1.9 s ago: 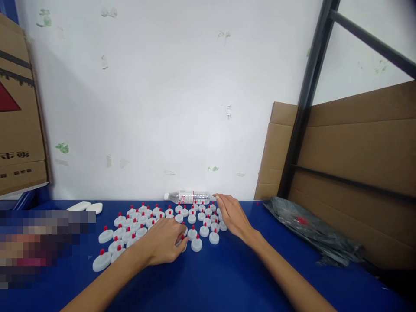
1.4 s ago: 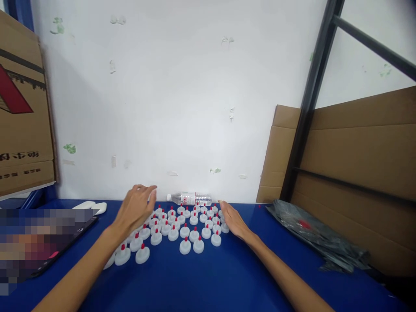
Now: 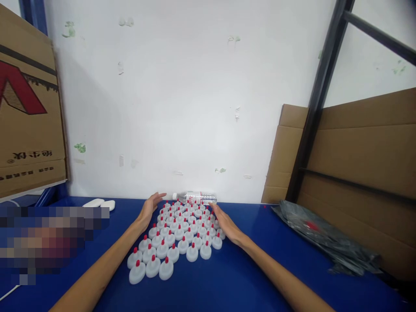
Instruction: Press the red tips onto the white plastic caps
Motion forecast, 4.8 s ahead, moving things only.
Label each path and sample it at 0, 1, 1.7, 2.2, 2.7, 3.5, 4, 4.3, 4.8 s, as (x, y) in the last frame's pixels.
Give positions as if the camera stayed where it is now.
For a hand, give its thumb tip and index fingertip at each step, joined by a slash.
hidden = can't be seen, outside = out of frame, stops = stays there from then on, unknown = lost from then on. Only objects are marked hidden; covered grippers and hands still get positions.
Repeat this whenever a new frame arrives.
left hand: (157, 193)/(166, 195) (141, 209)/(140, 213) (146, 205)/(142, 211) (156, 211)/(151, 208) (149, 206)/(147, 210) (147, 205)/(143, 209) (148, 205)/(143, 212) stops
right hand: (216, 205)/(209, 202) (239, 206)/(243, 209) (242, 213)/(247, 212) (242, 206)/(245, 204) (260, 190)/(257, 188) (258, 191)/(254, 189) (253, 190)/(250, 190) stops

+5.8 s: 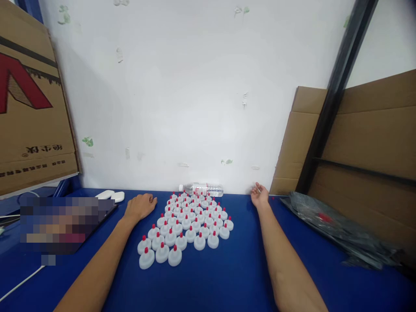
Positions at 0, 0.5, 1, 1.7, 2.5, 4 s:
right hand: (259, 181)/(256, 182) (250, 181)/(250, 182) (234, 189)/(236, 188) stops

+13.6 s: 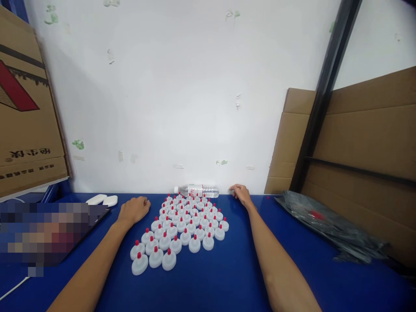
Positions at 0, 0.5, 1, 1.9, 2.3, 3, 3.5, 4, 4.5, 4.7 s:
right hand: (230, 187)/(231, 187) (230, 187)/(231, 187) (230, 187)/(231, 186) (236, 183)/(237, 184) stops

